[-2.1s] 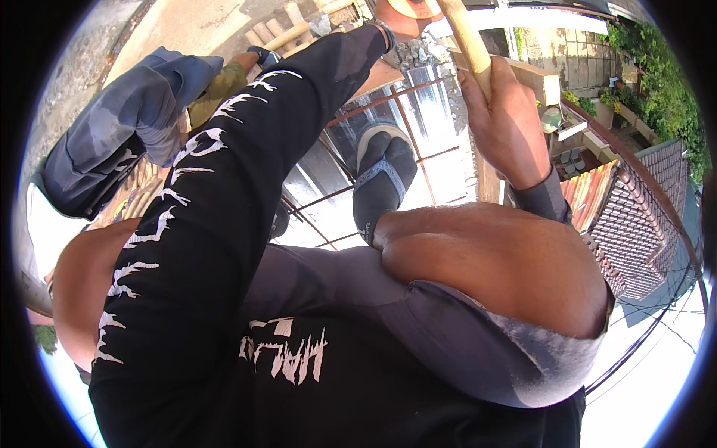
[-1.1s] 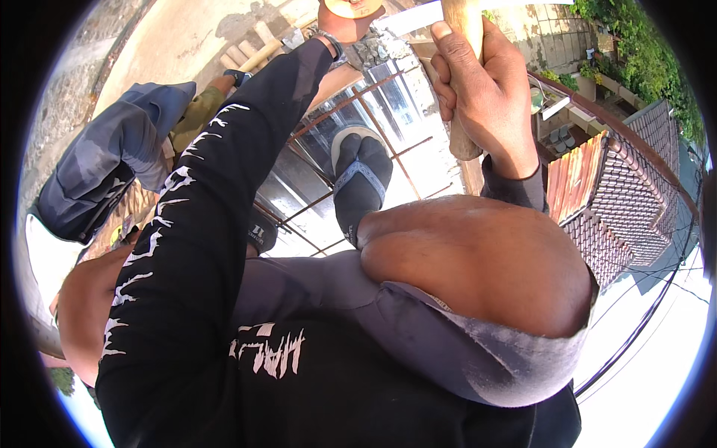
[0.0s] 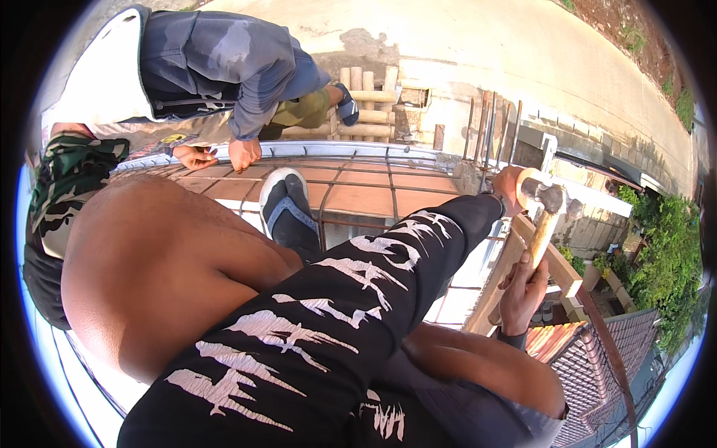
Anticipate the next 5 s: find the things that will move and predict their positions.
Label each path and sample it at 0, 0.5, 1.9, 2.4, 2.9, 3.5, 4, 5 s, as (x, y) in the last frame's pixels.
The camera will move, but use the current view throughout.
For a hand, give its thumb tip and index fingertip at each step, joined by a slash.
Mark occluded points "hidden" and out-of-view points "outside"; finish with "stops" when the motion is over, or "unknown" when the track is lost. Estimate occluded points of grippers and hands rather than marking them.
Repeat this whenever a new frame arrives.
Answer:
wooden-handled ball-peen hammer: (541, 239) (572, 258) (538, 236) (564, 261) (563, 248) (547, 233) (582, 197) hidden
chisel with orange hand guard: (522, 190) (519, 188) (506, 187) (516, 186) (463, 104) (502, 115) (502, 115) (492, 119)
left hand: (538, 199)/(534, 183) (535, 199)/(534, 185) (515, 203)/(519, 184) (530, 203)/(530, 191) (476, 73)/(470, 69) (524, 119)/(516, 121) (520, 123)/(516, 126) (506, 141)/(504, 135)
right hand: (531, 257)/(527, 259) (549, 263)/(542, 262) (522, 251)/(521, 253) (546, 264)/(538, 266) (542, 258)/(536, 255) (532, 244)/(524, 248) (571, 209)/(563, 211) (535, 168)/(547, 169)

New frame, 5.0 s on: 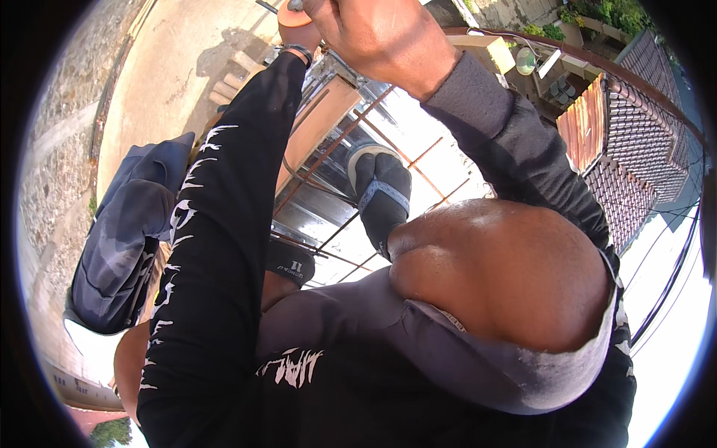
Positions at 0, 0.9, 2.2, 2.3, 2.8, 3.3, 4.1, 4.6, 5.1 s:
chisel with orange hand guard: (295, 15) (305, 18) (291, 4) (272, 3) (224, 37) (216, 77) outside outside (293, 8)
left hand: (327, 12)/(321, 10) (341, 10)/(331, 5) outside outside (204, 27)/(207, 28) (197, 63)/(201, 65) outside outside (318, 3)/outside
right hand: (315, 21)/(330, 3) (336, 13)/(352, 5) outside outside outside outside outside/(396, 13) outside outside

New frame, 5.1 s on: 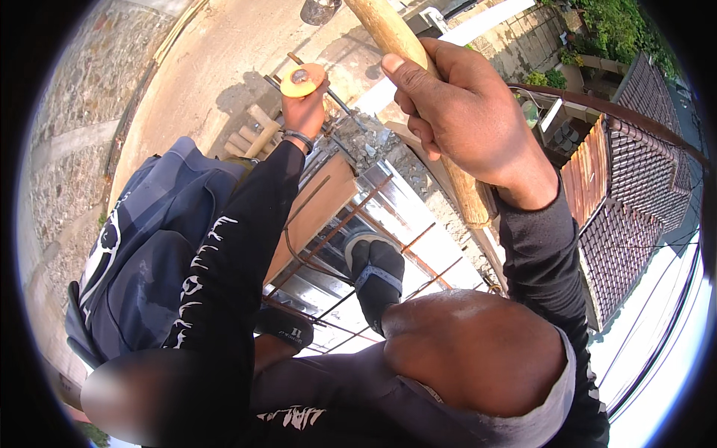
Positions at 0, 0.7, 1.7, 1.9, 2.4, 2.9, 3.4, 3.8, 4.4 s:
wooden-handled ball-peen hammer: (403, 47) (352, 70) (320, 81) (323, 59) (347, 71) (371, 75) (359, 81) (362, 82) (380, 64)
chisel with orange hand guard: (304, 83) (318, 82) (303, 84) (308, 77) (323, 76) (273, 75) (262, 70) (317, 73) (310, 84)
left hand: (326, 79)/(317, 66) (339, 78)/(334, 73) (328, 73)/(326, 75) (332, 68)/(330, 71) (345, 70)/(336, 75) (284, 62)/(281, 60) (245, 47)/(245, 44) (330, 71)/(318, 64) (322, 81)/(314, 73)
right hand: (395, 64)/(410, 91) (340, 91)/(361, 102) (324, 104)/(336, 99) (317, 88)/(333, 75) (333, 89)/(349, 77) (350, 93)/(369, 102) (354, 109)/(366, 121) (351, 111)/(369, 125) (370, 95)/(381, 112)

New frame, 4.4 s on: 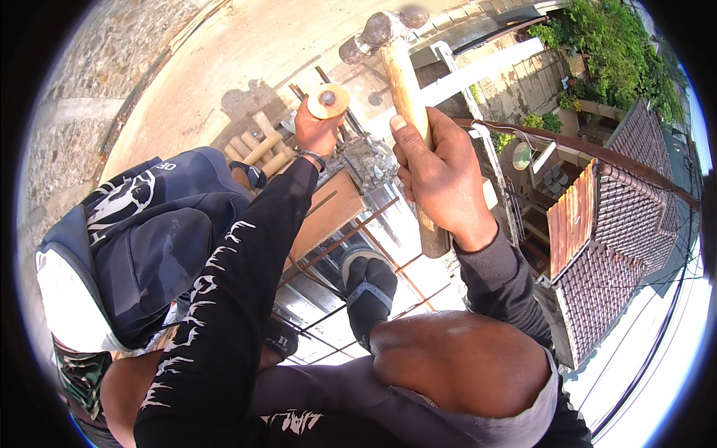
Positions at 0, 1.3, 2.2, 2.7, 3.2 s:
wooden-handled ball-peen hammer: (408, 99) (372, 113) (340, 77) (329, 117) (353, 99)
chisel with orange hand guard: (328, 103) (353, 96) (306, 97) (319, 98) (327, 105)
left hand: (340, 102)/(333, 93) (359, 98)/(358, 87) (325, 98)/(333, 86) (300, 94)/(307, 79) (335, 92)/(333, 82)
right hand: (396, 124)/(401, 139) (356, 129)/(377, 123) (347, 109)/(364, 115) (333, 132)/(354, 122) (347, 125)/(352, 103)

